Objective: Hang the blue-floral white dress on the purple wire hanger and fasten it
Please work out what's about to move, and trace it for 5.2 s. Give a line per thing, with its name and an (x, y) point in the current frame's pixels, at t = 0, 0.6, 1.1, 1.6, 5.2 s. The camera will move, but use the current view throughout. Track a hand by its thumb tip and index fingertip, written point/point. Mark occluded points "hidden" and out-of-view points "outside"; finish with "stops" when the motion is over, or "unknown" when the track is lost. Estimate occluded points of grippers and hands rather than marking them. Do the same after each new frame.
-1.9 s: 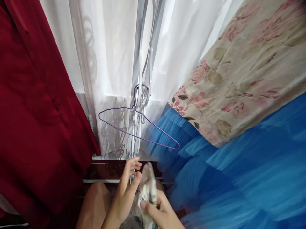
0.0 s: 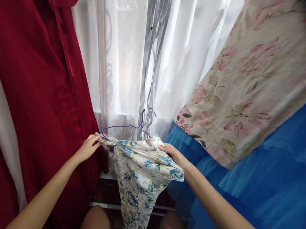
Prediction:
blue-floral white dress: (141, 170) (130, 172) (143, 179) (142, 185) (144, 186)
purple wire hanger: (140, 128) (136, 128) (140, 130) (142, 131) (152, 130)
left hand: (102, 140)/(104, 140) (94, 128)/(101, 123) (121, 125)/(125, 122) (122, 133)/(125, 131) (130, 145)/(122, 121)
right hand: (159, 146)/(154, 147) (152, 147)/(145, 146) unknown

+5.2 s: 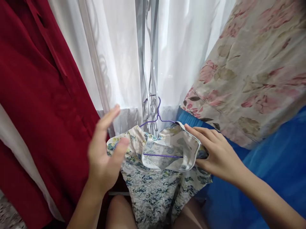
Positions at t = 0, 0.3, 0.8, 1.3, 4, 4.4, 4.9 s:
blue-floral white dress: (158, 178) (156, 179) (150, 167) (150, 162) (156, 166) (159, 166) (156, 166)
left hand: (136, 139)/(124, 115) (137, 144)/(137, 129) (124, 149)/(125, 136) (136, 153)/(133, 138) unknown
right hand: (196, 152)/(187, 127) (193, 149)/(185, 127) (161, 173)/(161, 166) (151, 164)/(153, 169) (163, 144)/(163, 149) (158, 142)/(161, 147) (157, 145)/(159, 150)

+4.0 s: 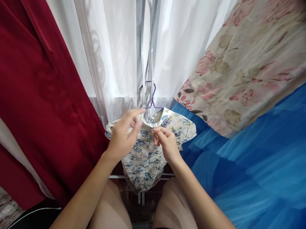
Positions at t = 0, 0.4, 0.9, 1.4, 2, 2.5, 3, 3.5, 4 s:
blue-floral white dress: (146, 149) (148, 149) (145, 149) (150, 152) (165, 172) (151, 192) (162, 180) (134, 150) (136, 157)
right hand: (154, 130)/(153, 135) (150, 128)/(152, 132) (148, 131)/(150, 136) (157, 154)/(157, 158) (155, 181)/(152, 176) (156, 175)/(153, 187) (182, 153)/(193, 166) (160, 131)/(163, 137) (158, 138)/(156, 141)

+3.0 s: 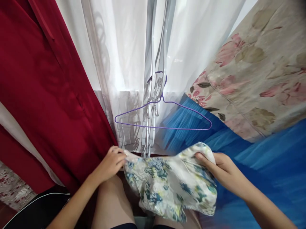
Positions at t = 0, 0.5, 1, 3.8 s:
blue-floral white dress: (170, 184) (139, 149) (141, 157) (165, 155)
purple wire hanger: (162, 102) (162, 102) (163, 103) (148, 102)
left hand: (127, 161)/(127, 164) (114, 115)/(118, 115) (148, 114)/(151, 104) (100, 101)/(100, 92)
right hand: (194, 157)/(207, 172) (168, 129)/(172, 136) (166, 137)/(164, 141) (231, 128)/(220, 122)

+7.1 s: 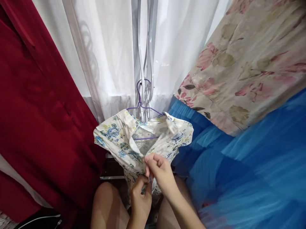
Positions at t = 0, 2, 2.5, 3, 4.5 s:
blue-floral white dress: (141, 149) (149, 174) (151, 189) (190, 186) (145, 155)
right hand: (146, 154)/(147, 164) (166, 167)/(169, 177) (151, 198)/(144, 192) (204, 160)/(219, 168) (182, 131)/(170, 133)

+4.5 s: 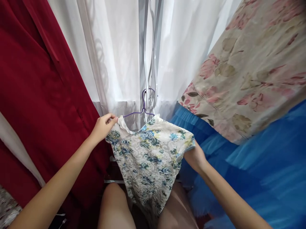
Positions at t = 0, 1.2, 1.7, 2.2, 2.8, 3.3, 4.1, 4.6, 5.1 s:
blue-floral white dress: (148, 159) (128, 186) (146, 160) (147, 159) (148, 158) (153, 150) (149, 153) (150, 153) (148, 156)
purple wire hanger: (144, 112) (153, 139) (156, 111) stops
left hand: (119, 119)/(117, 122) (167, 157)/(168, 142) (134, 169)/(129, 161) unknown
right hand: (184, 138)/(173, 139) (175, 169)/(177, 145) (181, 147)/(182, 120) (160, 185)/(160, 181) (152, 186)/(153, 194) (154, 187)/(156, 195) (151, 189)/(153, 193) (153, 189)/(154, 197) (161, 131)/(162, 138)

